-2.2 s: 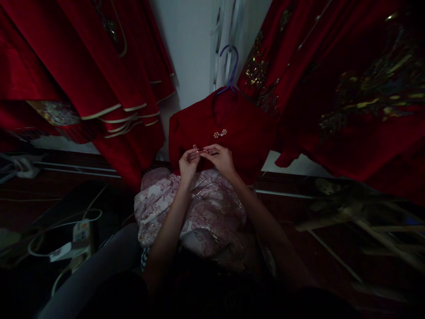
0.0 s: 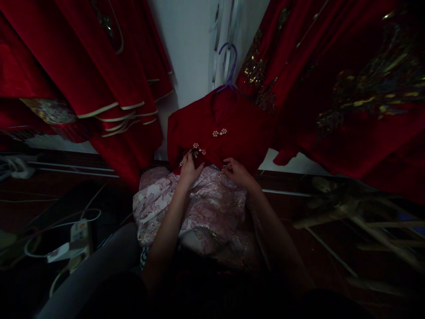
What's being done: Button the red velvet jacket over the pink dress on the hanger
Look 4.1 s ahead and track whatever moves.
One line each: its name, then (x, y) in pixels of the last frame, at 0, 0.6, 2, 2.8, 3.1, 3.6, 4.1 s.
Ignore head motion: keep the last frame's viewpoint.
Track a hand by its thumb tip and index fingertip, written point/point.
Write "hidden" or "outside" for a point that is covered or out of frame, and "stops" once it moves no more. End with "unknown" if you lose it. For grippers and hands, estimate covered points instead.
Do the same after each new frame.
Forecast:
left hand: (204, 164)/(194, 152) (191, 151)/(189, 153) (203, 169)/(203, 161) (203, 171)/(203, 168) stops
right hand: (223, 170)/(223, 163) (237, 157)/(239, 158) (207, 167)/(204, 163) (209, 166)/(207, 165) (209, 167)/(203, 166) (207, 168)/(203, 164) (207, 166)/(203, 163)

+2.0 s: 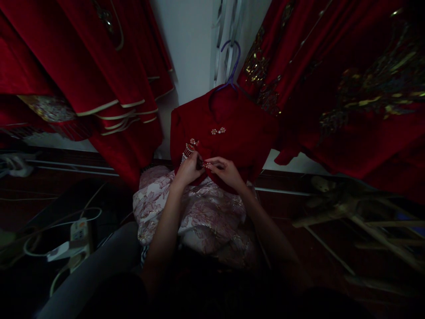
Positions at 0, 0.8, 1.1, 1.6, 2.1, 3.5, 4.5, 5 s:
left hand: (204, 168)/(204, 160) (204, 170)/(204, 167) (204, 168)/(203, 167) (204, 168)/(203, 166) (203, 167)/(203, 166) (205, 167)/(204, 167) (195, 143)/(198, 143) (198, 144)/(199, 146)
right hand: (209, 166)/(206, 162) (211, 165)/(208, 164) (210, 166)/(204, 165) (208, 168)/(204, 163) (208, 165)/(204, 162) (211, 170)/(208, 164) (208, 172)/(210, 171) (209, 172)/(211, 172)

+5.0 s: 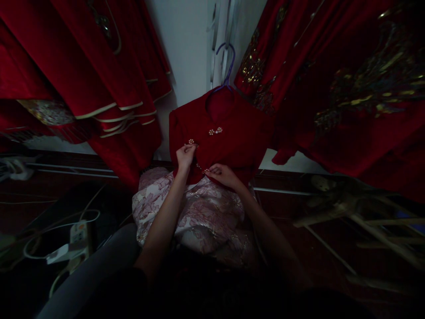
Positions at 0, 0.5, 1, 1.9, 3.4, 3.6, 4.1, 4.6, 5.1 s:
red velvet jacket: (217, 136) (219, 137) (220, 138) (222, 113) (184, 154) stops
pink brocade dress: (198, 213) (198, 213) (198, 213) (198, 213) (208, 189) (207, 195) (209, 197) stops
left hand: (196, 145)/(196, 147) (219, 137)/(216, 130) (217, 131)/(218, 132) (177, 109)/(174, 97) (174, 115)/(173, 123) (179, 129)/(178, 135) (219, 144)/(218, 145) (209, 148)/(209, 146) (208, 147)/(210, 144)
right hand: (207, 173)/(208, 172) (209, 179)/(211, 179) (222, 154)/(222, 150) (254, 110)/(253, 112) (282, 120)/(278, 121) (272, 135)/(269, 136) (262, 143)/(261, 143) (280, 140)/(277, 142) (284, 135)/(279, 137)

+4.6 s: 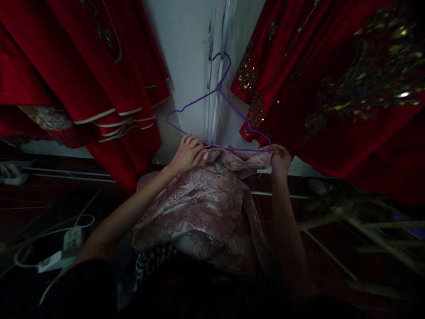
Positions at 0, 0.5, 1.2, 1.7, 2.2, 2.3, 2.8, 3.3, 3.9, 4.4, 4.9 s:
red velvet jacket: (182, 158) (182, 158) (182, 158) (182, 158) (182, 158) (182, 158) (182, 158) (180, 155) (177, 133) (183, 139) (171, 132)
pink brocade dress: (205, 202) (205, 203) (204, 199) (204, 196) (204, 195) (203, 196) (204, 194) (205, 193) (205, 196) (205, 197) (197, 203)
left hand: (206, 152)/(206, 150) (205, 151)/(207, 148) (205, 132)/(207, 136) (166, 128)/(168, 132) (165, 127)/(167, 130) (166, 124)/(169, 128) (170, 120)/(173, 129) (183, 148)/(178, 145) (192, 98)/(187, 102) (200, 98)/(198, 102) (188, 89)/(187, 98)
right hand: (275, 144)/(273, 146) (278, 140)/(274, 141) (257, 113)/(256, 114) (260, 109)/(260, 111) (261, 109)/(261, 110) (260, 110)/(261, 111) (255, 113)/(257, 114) (255, 111)/(255, 114) (253, 112)/(253, 114) (228, 129)/(232, 132) (210, 141)/(212, 144)

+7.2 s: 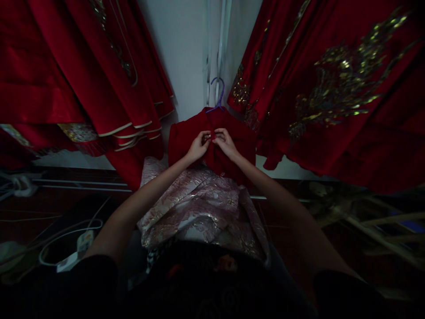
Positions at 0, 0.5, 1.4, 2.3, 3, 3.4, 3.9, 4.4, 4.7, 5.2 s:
red velvet jacket: (212, 142) (214, 145) (215, 146) (216, 150) (214, 151) (214, 149) (214, 145) stops
left hand: (211, 141)/(210, 134) (207, 147)/(206, 142) (210, 145)/(207, 142) (212, 146)/(212, 137) (212, 147)/(212, 144) (212, 148)/(213, 145) (216, 155)/(213, 147) (203, 166)/(200, 160) (200, 166)/(196, 159) (203, 164)/(195, 156)
right hand: (214, 140)/(216, 133) (210, 143)/(211, 137) (214, 143)/(213, 140) (217, 144)/(215, 140) (213, 144)/(215, 141) (214, 146)/(216, 142) (215, 146)/(215, 140) (216, 167)/(218, 162) (216, 168)/(215, 163) (211, 169)/(212, 165)

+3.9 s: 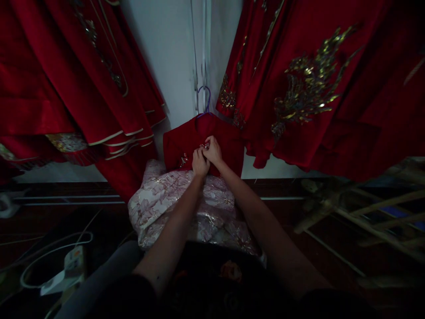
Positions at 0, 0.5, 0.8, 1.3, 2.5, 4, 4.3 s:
left hand: (207, 156)/(204, 148) (195, 168)/(192, 161) (192, 167)/(188, 161) (195, 165)/(187, 158) (184, 160)/(183, 155) stops
right hand: (206, 147)/(206, 141) (208, 167)/(210, 163) (208, 169)/(208, 164) (203, 170)/(204, 166) (188, 157)/(190, 155) stops

